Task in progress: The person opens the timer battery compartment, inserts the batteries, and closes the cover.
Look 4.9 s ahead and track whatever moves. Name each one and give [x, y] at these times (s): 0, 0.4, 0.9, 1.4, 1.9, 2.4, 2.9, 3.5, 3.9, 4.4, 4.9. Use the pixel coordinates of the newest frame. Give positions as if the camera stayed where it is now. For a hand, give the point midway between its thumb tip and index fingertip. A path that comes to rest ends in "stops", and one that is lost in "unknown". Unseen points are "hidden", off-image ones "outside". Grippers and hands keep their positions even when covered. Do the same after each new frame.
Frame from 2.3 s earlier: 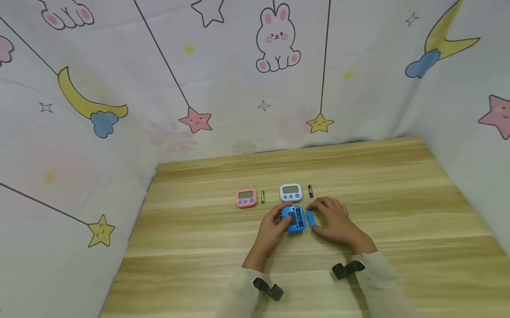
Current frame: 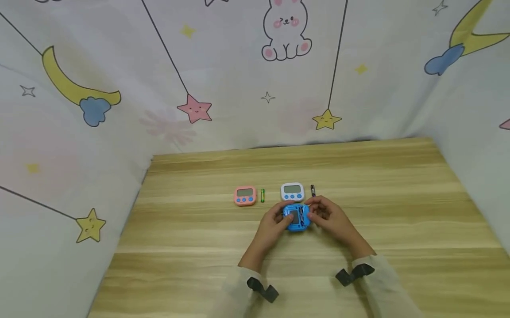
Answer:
blue battery cover: [306, 216] [305, 215] [302, 218] [303, 217] [304, 216] [310, 227] [338, 258] stops
right hand: [302, 208] [300, 208] [297, 210] [299, 209] [298, 208] [298, 208] [306, 205] [332, 238] [333, 254] stops

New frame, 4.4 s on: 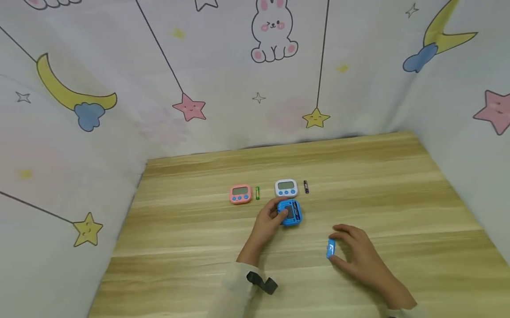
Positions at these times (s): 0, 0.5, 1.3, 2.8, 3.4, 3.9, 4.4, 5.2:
blue battery cover: [331, 249] [331, 247] [299, 211] [293, 209] stops
right hand: [324, 246] [324, 243] [295, 204] [289, 201] [289, 201] [287, 203] [290, 200] [289, 198]

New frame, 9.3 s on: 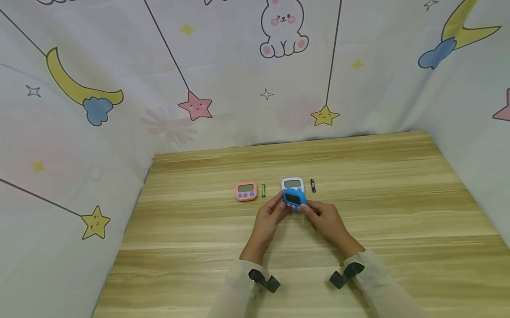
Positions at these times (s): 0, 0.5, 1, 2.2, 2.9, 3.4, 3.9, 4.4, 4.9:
blue digital timer: [294, 199] [296, 200] [296, 200] [300, 203] [313, 202] [327, 193] [337, 188] stops
left hand: [280, 196] [281, 197] [281, 196] [283, 199] [299, 195] [298, 188] [291, 185] stops
right hand: [295, 203] [301, 206] [300, 202] [299, 204] [311, 203] [324, 196] [334, 189] stops

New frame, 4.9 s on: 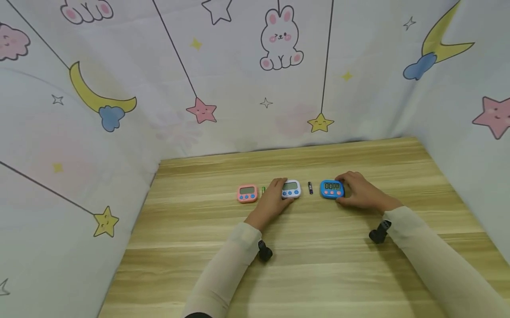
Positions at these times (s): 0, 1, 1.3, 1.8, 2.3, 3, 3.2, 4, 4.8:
white digital timer: [291, 189] [293, 194] [290, 197] stops
left hand: [286, 187] [287, 194] [286, 196] [286, 199] [287, 200] [286, 199] [284, 197] stops
right hand: [330, 190] [312, 188] [305, 191] [298, 195] [294, 199] [295, 199] [294, 198] [293, 197] [290, 201]

